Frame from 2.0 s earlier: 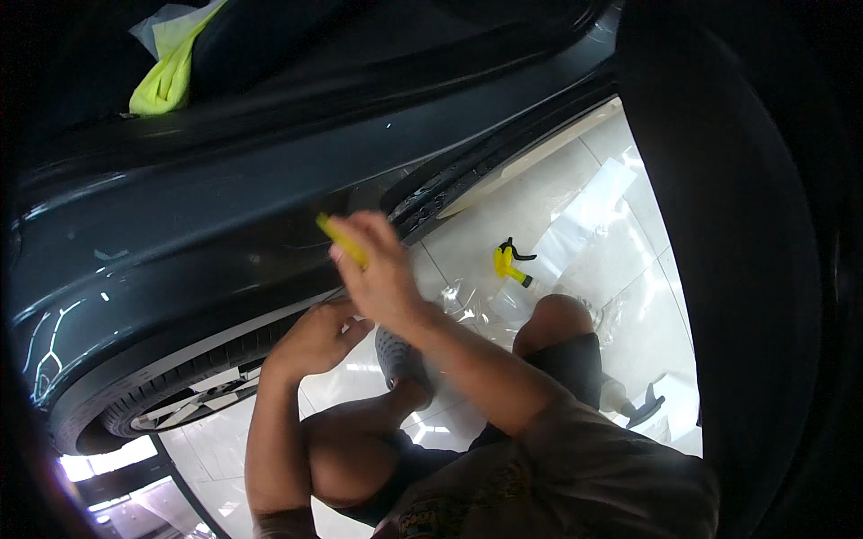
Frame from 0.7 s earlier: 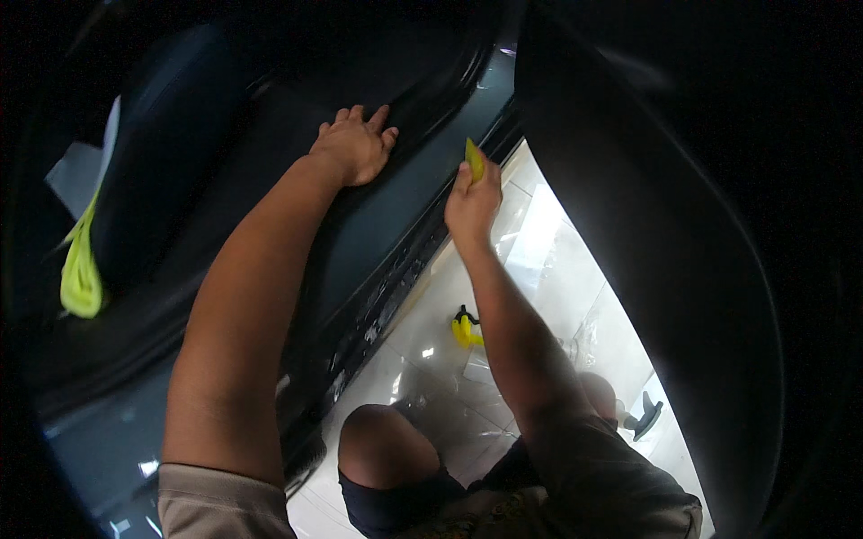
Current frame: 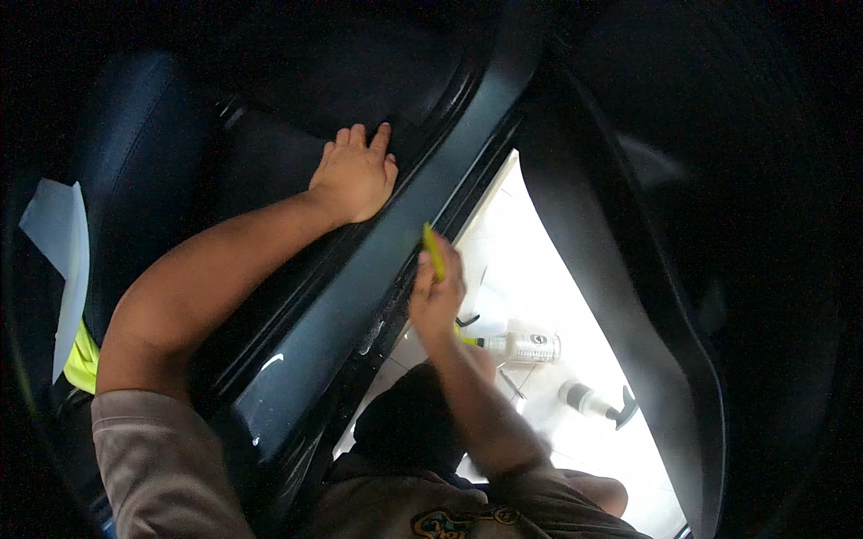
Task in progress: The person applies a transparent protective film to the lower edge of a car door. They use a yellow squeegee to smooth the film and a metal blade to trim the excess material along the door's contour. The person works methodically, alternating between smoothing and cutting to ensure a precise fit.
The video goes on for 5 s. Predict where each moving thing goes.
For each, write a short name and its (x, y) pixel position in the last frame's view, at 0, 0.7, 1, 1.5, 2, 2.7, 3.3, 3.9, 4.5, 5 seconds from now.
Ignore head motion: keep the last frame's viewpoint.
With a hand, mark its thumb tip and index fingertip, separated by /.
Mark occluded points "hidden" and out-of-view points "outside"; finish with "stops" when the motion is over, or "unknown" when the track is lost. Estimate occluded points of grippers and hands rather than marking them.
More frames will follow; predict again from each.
yellow squeegee: (433, 251) (353, 324) (358, 340) (335, 421) (436, 166) (397, 203) (363, 237) (450, 148) (466, 137) (372, 274)
right hand: (427, 256)/(432, 233) (369, 337)/(358, 314) (369, 367)/(351, 337) (341, 440)/(318, 418) (448, 175)/(447, 150) (247, 448)/(232, 427) (387, 249)/(371, 222) (450, 164)/(448, 142) (465, 146)/(465, 129) (276, 429)/(265, 413)

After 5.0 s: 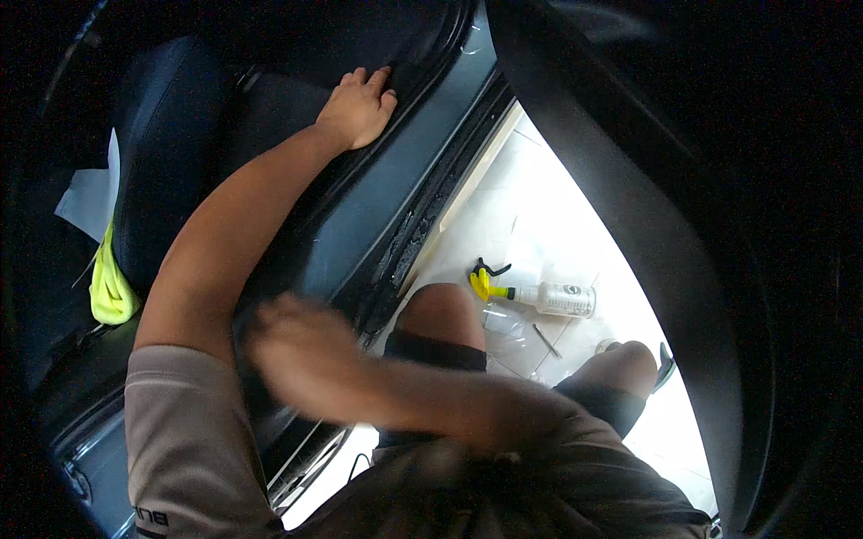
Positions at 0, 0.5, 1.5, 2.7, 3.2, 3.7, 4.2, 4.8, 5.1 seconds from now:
yellow squeegee: (382, 188) (272, 385) (347, 367) (477, 343) stops
metal utility knife: (546, 340) (546, 340) (546, 340) (546, 340) (545, 336) (536, 185) (498, 127) (487, 120) (490, 121)
left hand: (388, 92)/(380, 68) (391, 90)/(380, 65) (391, 82)/(383, 59) (364, 81)/(356, 58) (387, 85)/(378, 65) (386, 82)/(379, 59) stops
right hand: (275, 349)/(267, 333) (297, 395)/(282, 367) (352, 369)/(338, 345) (500, 337)/(500, 333) (538, 351)/(543, 347) (507, 204)/(503, 200) (475, 147)/(475, 145) (470, 138)/(468, 138) (470, 139)/(468, 139)

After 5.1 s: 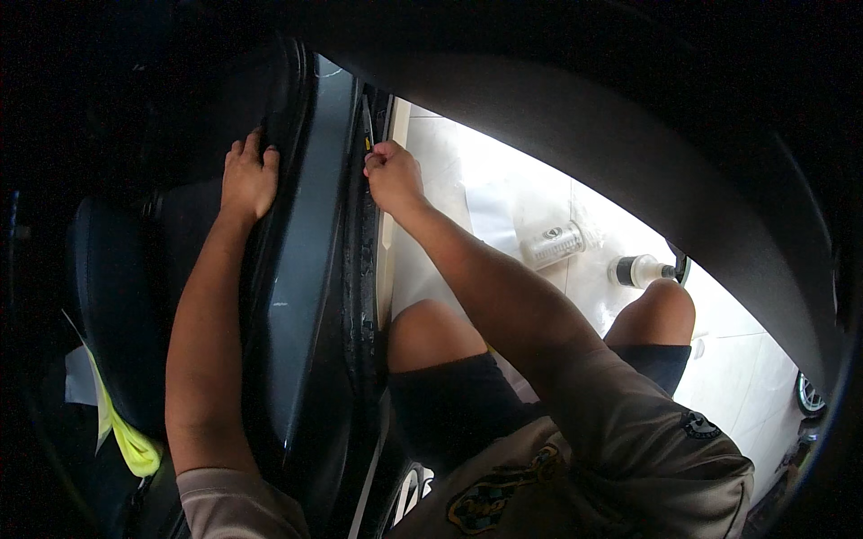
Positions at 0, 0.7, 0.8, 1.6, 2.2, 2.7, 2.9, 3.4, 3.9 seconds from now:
metal utility knife: (368, 132) (366, 139) (365, 141) (362, 166) (364, 135) (362, 134) (364, 133) (362, 138) (362, 143)
right hand: (372, 155)/(372, 156) (367, 157)/(370, 158) (366, 160)/(369, 161) (364, 184)/(365, 187) (365, 156)/(369, 154) (365, 154)/(366, 153) (366, 154)/(367, 153) (369, 158)/(369, 161) (370, 165)/(368, 166)

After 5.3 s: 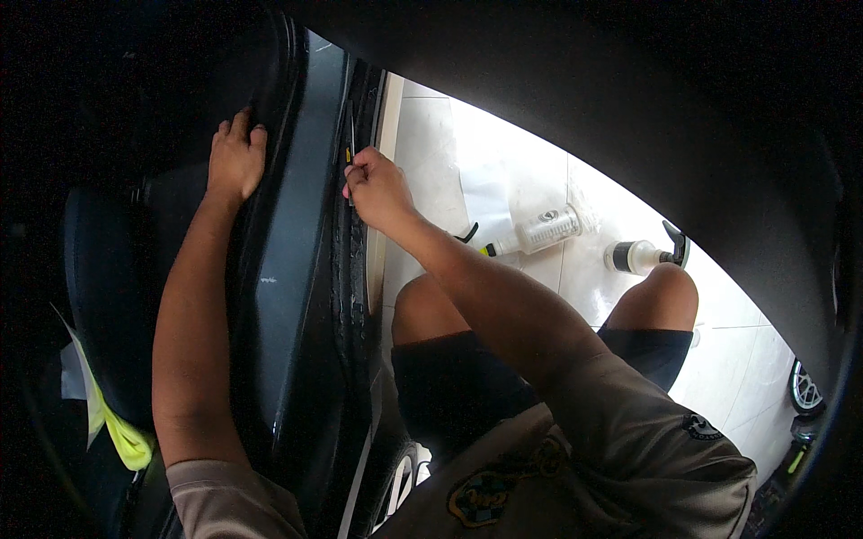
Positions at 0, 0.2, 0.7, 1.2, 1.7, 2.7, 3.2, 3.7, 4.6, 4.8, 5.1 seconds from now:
metal utility knife: (351, 147) (349, 154) (349, 176) (346, 202) (343, 226) (339, 273) (343, 285) (340, 313) (344, 351) (343, 351) (383, 336)
right hand: (353, 168)/(353, 170) (354, 177)/(353, 179) (352, 199)/(354, 203) (347, 227)/(352, 230) (347, 254)/(351, 256) (345, 299)/(353, 299) (348, 315)/(355, 314) (350, 344)/(356, 341) (354, 382)/(361, 377) (355, 382)/(362, 379) (395, 375)/(390, 367)

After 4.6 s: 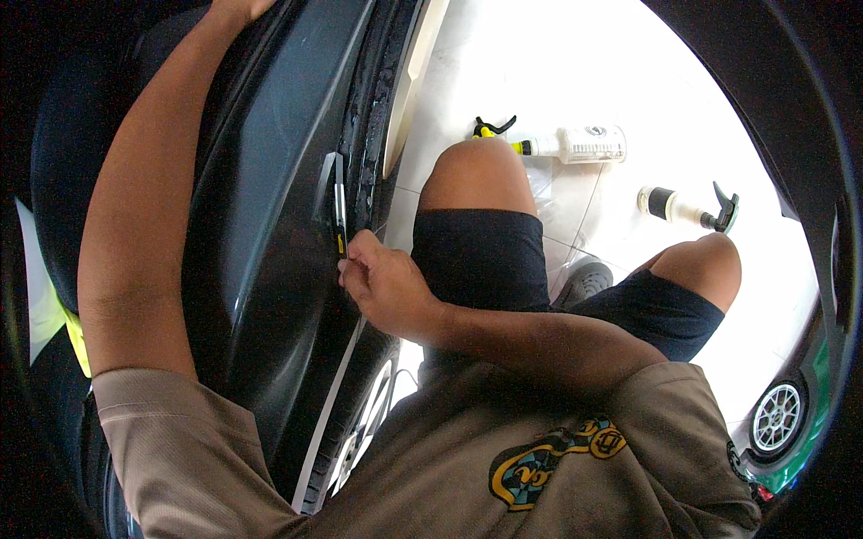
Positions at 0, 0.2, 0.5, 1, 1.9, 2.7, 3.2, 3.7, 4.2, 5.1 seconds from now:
metal utility knife: (340, 224) (339, 224) (392, 211) (425, 122) (368, 162) (355, 131) (398, 153) (370, 157) (368, 154) (405, 132)
left hand: outside outside outside outside outside outside outside outside outside (371, 123)/(384, 94)
right hand: (346, 263)/(356, 258) (348, 264)/(356, 261) (398, 260)/(394, 250) (419, 156)/(418, 140) (359, 171)/(364, 151) (366, 136)/(363, 116) (397, 176)/(394, 164) (377, 181)/(371, 166) (379, 173)/(377, 165) (409, 136)/(402, 133)

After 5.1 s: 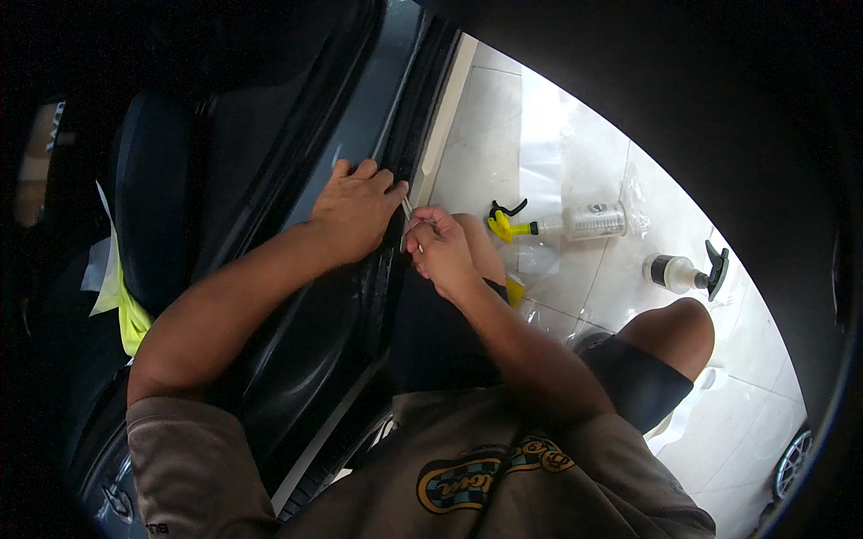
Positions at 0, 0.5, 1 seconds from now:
metal utility knife: (410, 218) (562, 168) (628, 273)
left hand: (381, 211)/(393, 188) (528, 150)/(532, 145) (584, 244)/(582, 247)
right hand: (412, 222)/(408, 219) (563, 173)/(559, 169) (632, 286)/(625, 273)

